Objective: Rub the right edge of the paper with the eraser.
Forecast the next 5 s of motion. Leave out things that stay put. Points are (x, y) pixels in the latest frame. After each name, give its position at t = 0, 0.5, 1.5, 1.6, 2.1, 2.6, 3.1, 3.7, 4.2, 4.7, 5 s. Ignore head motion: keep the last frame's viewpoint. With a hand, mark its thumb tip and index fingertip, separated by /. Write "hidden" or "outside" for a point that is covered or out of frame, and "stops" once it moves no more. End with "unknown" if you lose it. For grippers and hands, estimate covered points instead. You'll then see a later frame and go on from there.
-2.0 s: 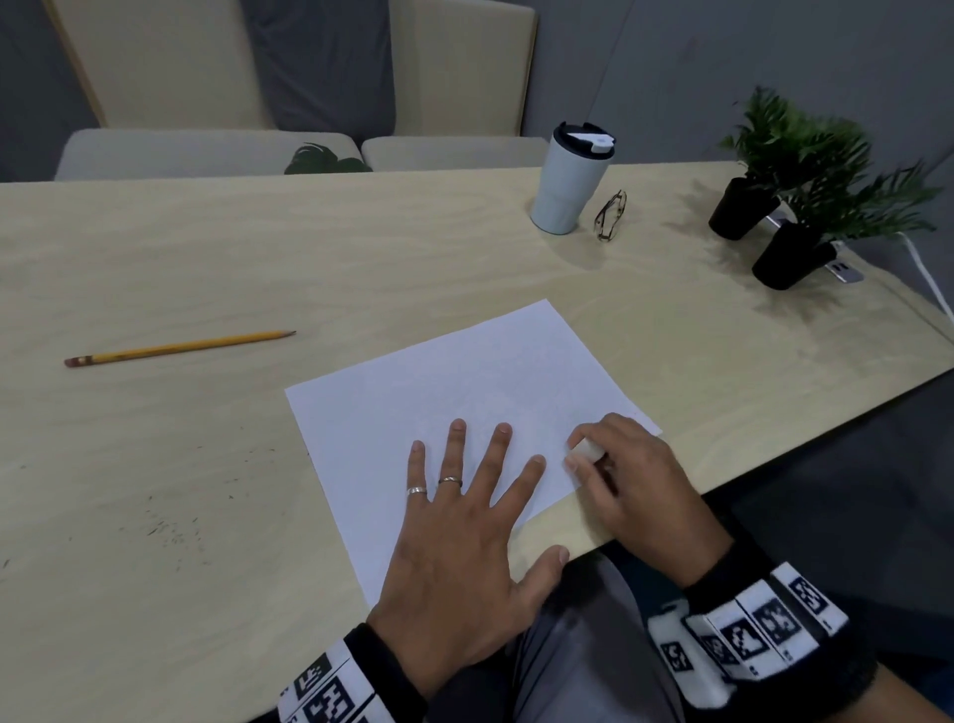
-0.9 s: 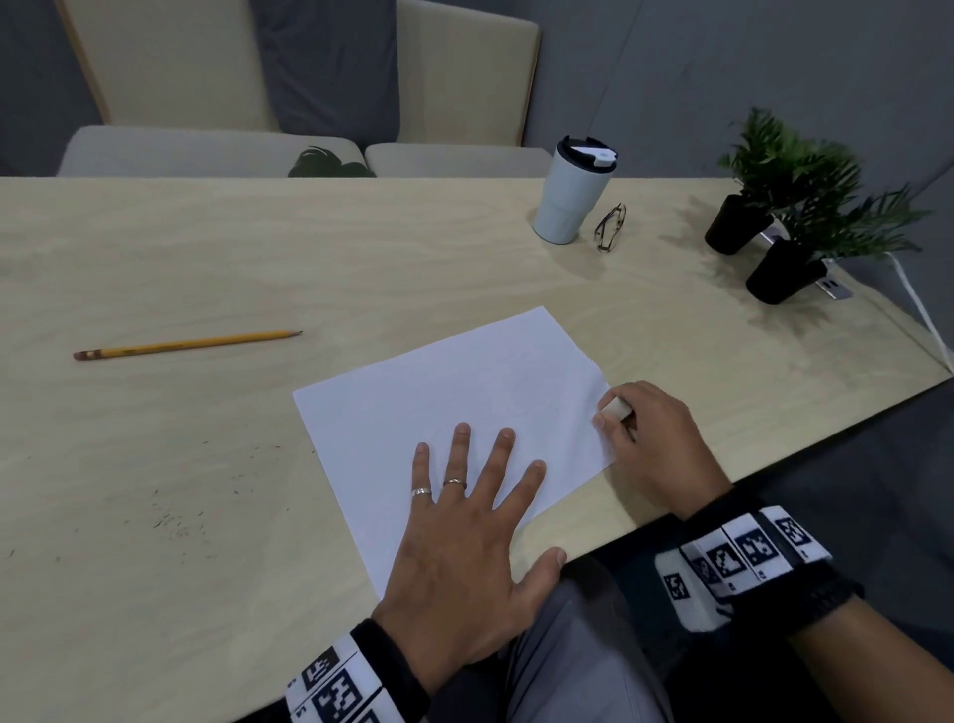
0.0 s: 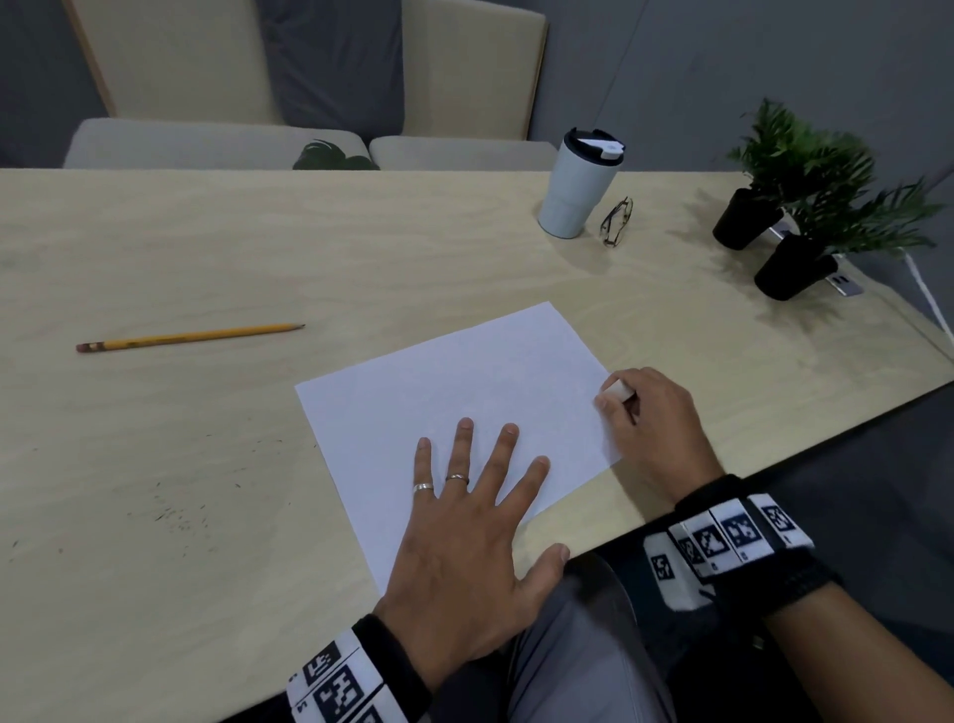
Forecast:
white sheet of paper: (465, 426) (465, 426) (465, 426) (465, 426) (465, 426) (465, 426) (520, 394) (559, 355) (582, 367) stops
small white eraser: (619, 392) (612, 446) (634, 412) (634, 409) (644, 433) (646, 387) (669, 420) (671, 433) (650, 426) (629, 433) (631, 433)
left hand: (557, 551)/(536, 468) (558, 549)/(536, 467) (558, 550)/(537, 467) (558, 550)/(537, 467) (559, 552)/(538, 468) (559, 550)/(539, 469) (612, 562)/(538, 460) (699, 563)/(650, 429) (581, 569)/(516, 436) (562, 567)/(460, 427) (568, 577)/(481, 426)
right hand: (606, 400)/(603, 404) (603, 458)/(600, 458) (621, 420)/(617, 426) (623, 418)/(619, 423) (634, 443)/(630, 445) (633, 391)/(630, 389) (658, 414)/(656, 417) (658, 434)/(660, 428) (641, 425)/(645, 423) (615, 434)/(625, 433) (617, 434)/(627, 434)

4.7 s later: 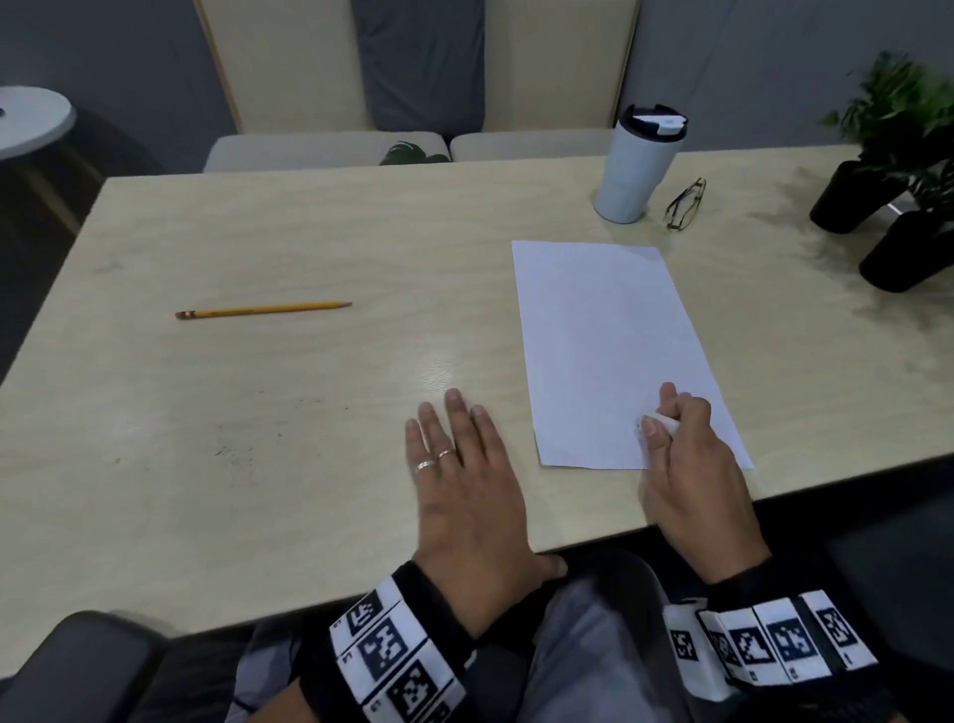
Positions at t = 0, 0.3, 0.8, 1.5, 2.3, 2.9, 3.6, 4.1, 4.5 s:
white sheet of paper: (614, 346) (615, 346) (635, 344) (632, 353) (612, 353) (536, 388) (427, 435) stops
small white eraser: (662, 423) (665, 424) (690, 423) (700, 426) (763, 418) (753, 420) (622, 440) (664, 432) (632, 439)
left hand: (572, 551)/(477, 400) (577, 561)/(499, 402) (581, 533)/(504, 406) (481, 507)/(402, 403) (654, 572)/(619, 463) (673, 541)/(630, 473) (588, 541)/(576, 450) (587, 554)/(572, 449) (562, 568)/(563, 453)
right hand: (647, 424)/(657, 424) (649, 424)/(660, 425) (676, 422)/(687, 423) (687, 427)/(696, 424) (747, 417)/(757, 412) (736, 421)/(736, 418) (614, 448)/(614, 455) (658, 434)/(661, 447) (618, 444)/(623, 458)

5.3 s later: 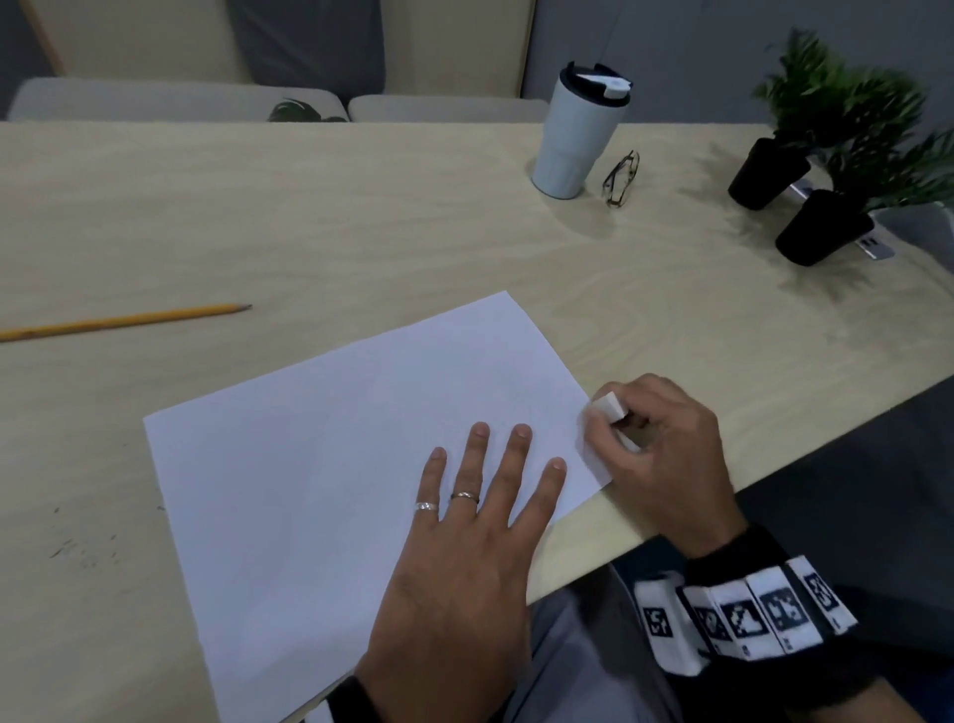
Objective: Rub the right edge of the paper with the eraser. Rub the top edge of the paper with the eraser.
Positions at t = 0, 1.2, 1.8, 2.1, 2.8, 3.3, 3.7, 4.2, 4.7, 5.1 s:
white sheet of paper: (377, 483) (377, 483) (377, 483) (377, 483) (377, 483) (377, 483) (377, 483) (377, 483) (414, 455) (533, 334)
small white eraser: (607, 408) (586, 422) (608, 434) (603, 446) (616, 447) (615, 454) (605, 443) (622, 362) (656, 359) (741, 369)
left hand: (529, 607)/(535, 474) (542, 569)/(550, 446) (523, 637)/(523, 491) (523, 628)/(523, 487) (552, 575)/(549, 450) (550, 572)/(546, 446) (551, 575)/(538, 451) (553, 601)/(521, 476) (566, 609)/(514, 466) (620, 579)/(564, 426)
right hand: (596, 414)/(595, 428) (573, 432)/(577, 447) (595, 443)/(596, 455) (590, 454)/(590, 460) (603, 456)/(604, 467) (608, 455)/(616, 470) (595, 449)/(598, 462) (618, 362)/(614, 384) (599, 360)/(629, 369) (671, 350)/(719, 373)

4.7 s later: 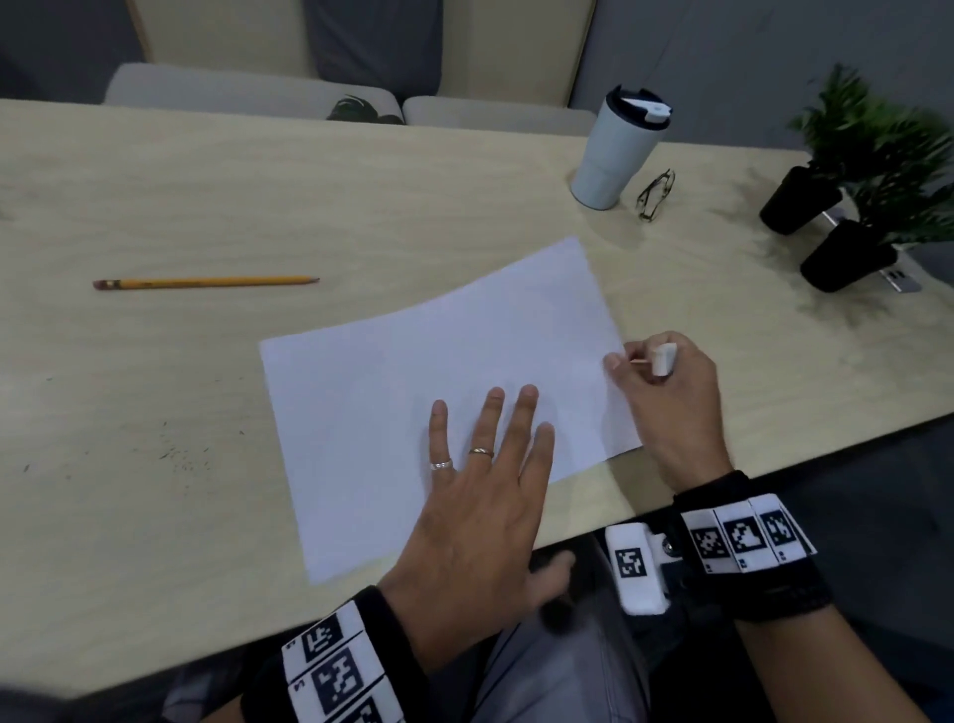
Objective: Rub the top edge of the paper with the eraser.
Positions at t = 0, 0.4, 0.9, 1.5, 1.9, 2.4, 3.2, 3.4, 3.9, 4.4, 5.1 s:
white sheet of paper: (452, 405) (552, 313) (718, 298) (818, 345) (766, 363) (618, 347) (551, 334) (547, 342) (519, 349) (508, 347) (508, 347)
small white eraser: (663, 358) (735, 370) (833, 401) (857, 455) (831, 452) (734, 439) (666, 430) (662, 438) (593, 452) (569, 429) (527, 467)
left hand: (562, 559)/(529, 437) (611, 543)/(576, 405) (667, 522)/(655, 402) (702, 487)/(658, 387) (549, 434)/(468, 342) (454, 452)/(399, 358) (459, 448)/(404, 350) (447, 478)/(399, 382) (508, 611)/(488, 483) (464, 600)/(489, 495) (416, 550)/(482, 486)
right hand: (613, 355)/(638, 364) (677, 350)/(715, 372) (802, 367)/(821, 392) (822, 438)/(837, 444) (799, 437)/(818, 441) (677, 408)/(680, 445) (618, 409)/(646, 443) (609, 416)/(628, 449) (554, 454)/(576, 438) (556, 428)/(559, 437) (511, 480)/(517, 494)

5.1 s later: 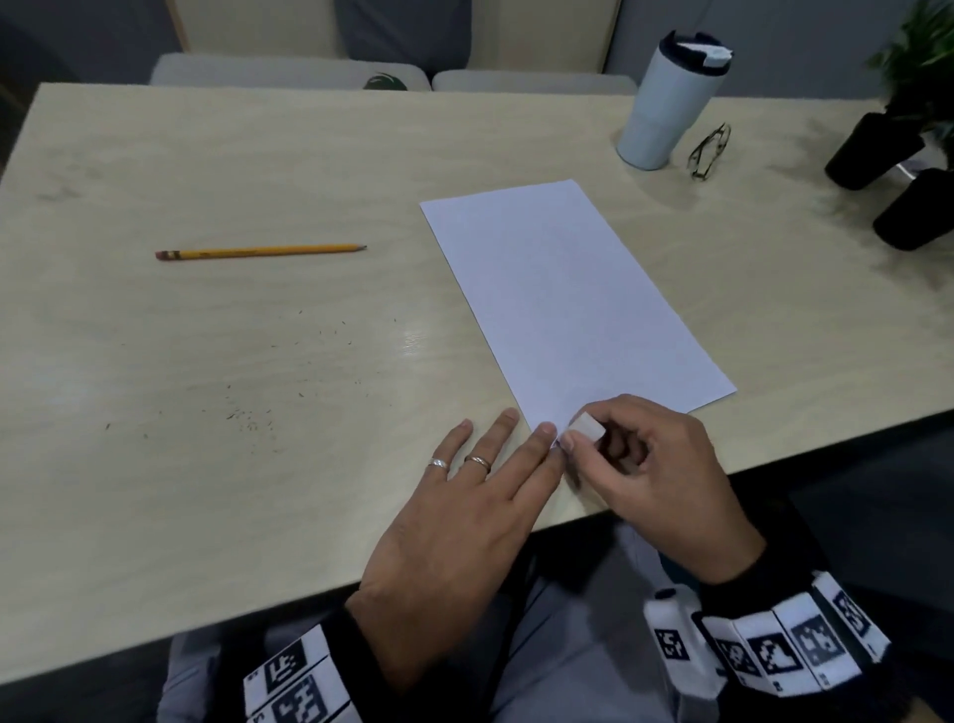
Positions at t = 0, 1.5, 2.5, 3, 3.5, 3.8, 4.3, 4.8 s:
white sheet of paper: (563, 303) (509, 319) (518, 324) stops
small white eraser: (586, 429) (564, 440) (592, 402) (567, 410) (555, 419) (547, 413) (563, 387) (574, 422)
left hand: (475, 511)/(537, 449) (536, 478)/(530, 477) (543, 461)/(487, 356) (541, 464)/(487, 353) stops
right hand: (569, 443)/(577, 456) (552, 458)/(559, 455) (579, 412)/(599, 429) (553, 429)/(570, 442) (541, 434)/(553, 448) (533, 427)/(546, 444) (551, 399)/(572, 418) (562, 437)/(584, 455)

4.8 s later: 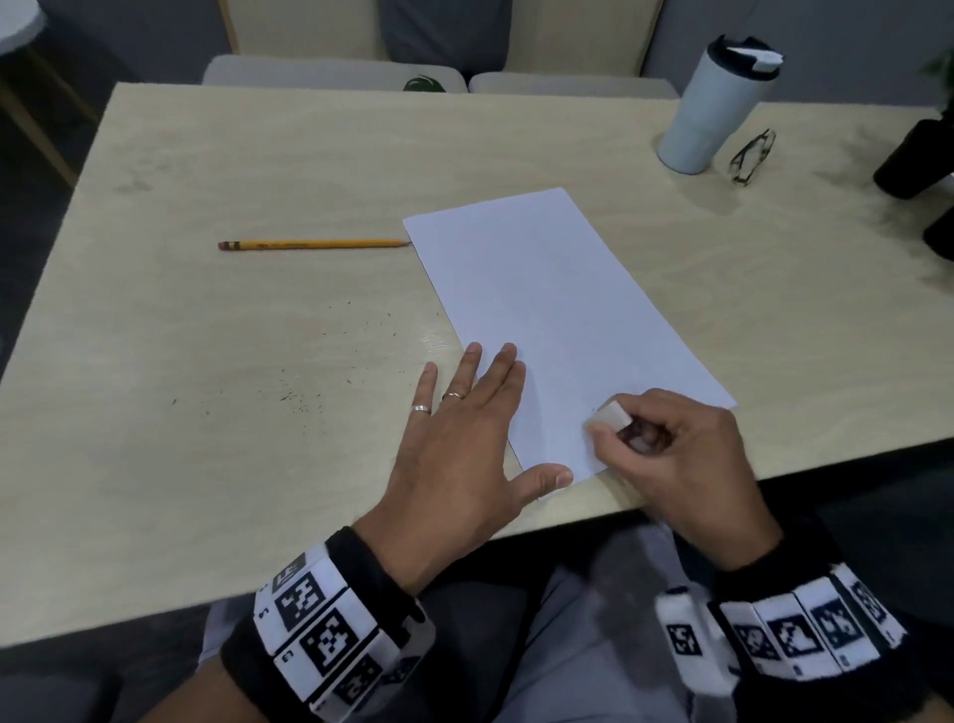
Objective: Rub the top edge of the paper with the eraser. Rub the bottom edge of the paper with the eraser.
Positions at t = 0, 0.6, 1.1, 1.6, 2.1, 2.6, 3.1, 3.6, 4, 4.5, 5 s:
small white eraser: (610, 419) (615, 449) (616, 449) (653, 417) (628, 419) (645, 398) (639, 389) (637, 416) (654, 422) (627, 422) (643, 392)
right hand: (597, 434)/(619, 452) (599, 461)/(623, 480) (600, 459)/(623, 475) (639, 432)/(663, 450) (613, 434)/(638, 454) (630, 406)/(647, 424) (624, 405)/(648, 423) (621, 434)/(637, 444) (640, 437)/(658, 451) (616, 436)/(634, 452) (632, 403)/(650, 423)

